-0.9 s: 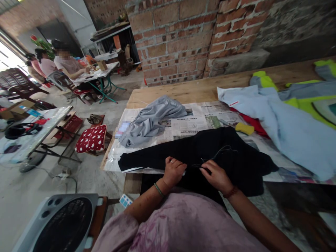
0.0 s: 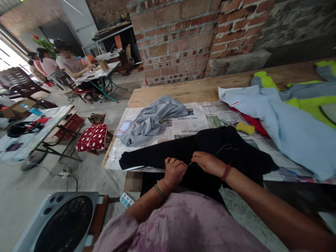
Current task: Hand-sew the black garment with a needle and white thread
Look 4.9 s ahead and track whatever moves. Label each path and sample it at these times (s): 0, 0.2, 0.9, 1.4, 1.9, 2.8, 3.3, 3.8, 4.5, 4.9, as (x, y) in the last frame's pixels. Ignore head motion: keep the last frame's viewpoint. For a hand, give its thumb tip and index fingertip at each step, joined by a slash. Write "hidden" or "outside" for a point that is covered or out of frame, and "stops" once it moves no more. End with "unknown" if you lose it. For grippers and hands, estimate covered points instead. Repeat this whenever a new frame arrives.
sewing needle with white thread: (191, 163) (191, 164) (189, 164) (188, 165) (188, 165) (188, 165) (187, 166) (187, 167) (187, 164) (183, 169)
right hand: (196, 160)/(193, 165) (196, 161)/(193, 166) (191, 161)/(186, 162) (188, 161)/(188, 160) (187, 160)/(190, 164) (185, 162)/(189, 165) (185, 162)/(189, 167) (186, 164)/(190, 167) (190, 161)/(187, 160) (186, 172)/(182, 171)

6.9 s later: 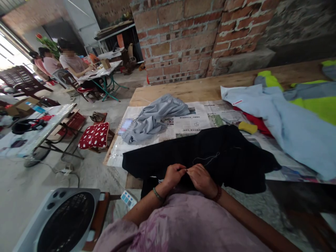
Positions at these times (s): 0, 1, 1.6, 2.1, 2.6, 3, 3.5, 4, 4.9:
sewing needle with white thread: (187, 169) (189, 173) (189, 173) (190, 171) (185, 169) (189, 170) (189, 171) (197, 166) (186, 168)
right hand: (190, 173)/(188, 177) (194, 177)/(190, 178) (195, 178)/(191, 178) (194, 176)/(192, 177) (194, 176)/(191, 177) (195, 174)/(192, 176) (193, 175)/(191, 177) (197, 167)/(197, 167) (191, 170)/(184, 170)

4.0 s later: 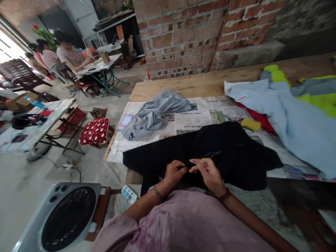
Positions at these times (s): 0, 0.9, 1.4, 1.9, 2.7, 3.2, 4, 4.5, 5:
sewing needle with white thread: (197, 163) (186, 165) (205, 141) (233, 120) (240, 110) (192, 162) (208, 148) (205, 151) (205, 155)
left hand: (185, 168)/(186, 167) (187, 169)/(187, 169) (186, 169)/(186, 169) (186, 169)/(185, 170) (186, 168)/(185, 169) (184, 167)/(186, 166) (133, 153)/(137, 147) (144, 144)/(146, 140) (184, 155)/(184, 154)
right hand: (198, 164)/(198, 163) (192, 167)/(184, 166) (208, 140)/(201, 139) (236, 116)/(232, 114) (242, 113)/(238, 107) (193, 168)/(191, 163) (208, 154)/(206, 155) (205, 157)/(204, 159) (206, 157)/(204, 159)

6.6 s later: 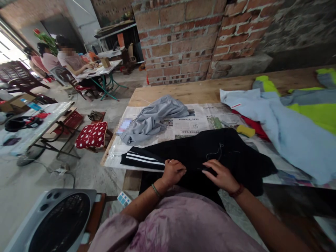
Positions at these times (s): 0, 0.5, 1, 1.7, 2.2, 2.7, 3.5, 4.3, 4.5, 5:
sewing needle with white thread: (203, 167) (219, 153) (247, 127) (187, 173) (186, 172) (185, 172) (185, 169) stops

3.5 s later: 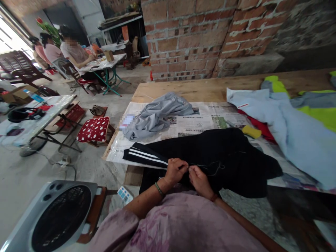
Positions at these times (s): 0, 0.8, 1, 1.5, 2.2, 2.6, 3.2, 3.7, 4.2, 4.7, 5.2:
right hand: (189, 168)/(188, 172) (190, 170)/(188, 171) (190, 169)/(188, 171) (190, 171)/(190, 175) (191, 173)/(191, 177) (193, 158)/(192, 160) (188, 159)/(191, 162) stops

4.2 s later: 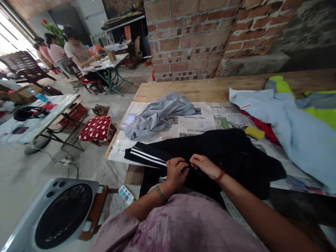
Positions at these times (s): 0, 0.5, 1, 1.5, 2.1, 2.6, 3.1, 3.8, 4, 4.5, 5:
sewing needle with white thread: (190, 163) (190, 164) (189, 165) (190, 164) (192, 164) (190, 166) (190, 166) (192, 165) (192, 164) (193, 156) (190, 150)
left hand: (187, 168)/(188, 166) (189, 168)/(191, 167) (188, 169)/(190, 167) (188, 167)/(190, 167) (184, 168)/(185, 166) (188, 168)/(190, 168) (188, 168)/(190, 168) (188, 170)/(192, 171) (191, 171)/(193, 173) (191, 172)/(192, 173) (188, 168)/(190, 168)
right hand: (190, 160)/(192, 164) (190, 161)/(192, 164) (189, 161)/(192, 164) (189, 158)/(191, 162) (191, 158)/(193, 163) (189, 162)/(191, 164) (188, 161)/(191, 162) (192, 160)/(192, 161) (191, 161)/(193, 162) (195, 151)/(197, 153) (193, 148)/(191, 148)

